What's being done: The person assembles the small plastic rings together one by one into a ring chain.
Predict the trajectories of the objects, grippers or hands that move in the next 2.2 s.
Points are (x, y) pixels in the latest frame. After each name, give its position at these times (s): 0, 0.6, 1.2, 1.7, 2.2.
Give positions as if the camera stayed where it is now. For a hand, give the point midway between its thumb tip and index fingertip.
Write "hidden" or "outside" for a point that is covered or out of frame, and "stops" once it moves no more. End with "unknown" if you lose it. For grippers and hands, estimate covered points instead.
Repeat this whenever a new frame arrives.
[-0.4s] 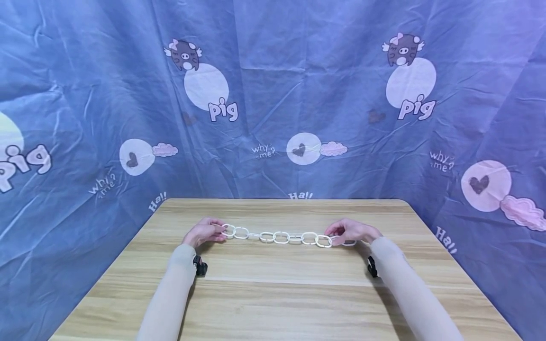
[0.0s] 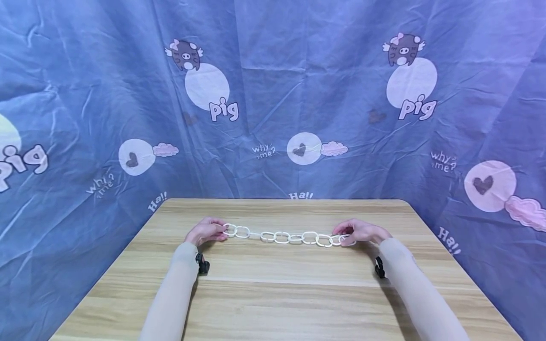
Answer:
right hand: (345, 243) (355, 230) (358, 230) (357, 230) (353, 233)

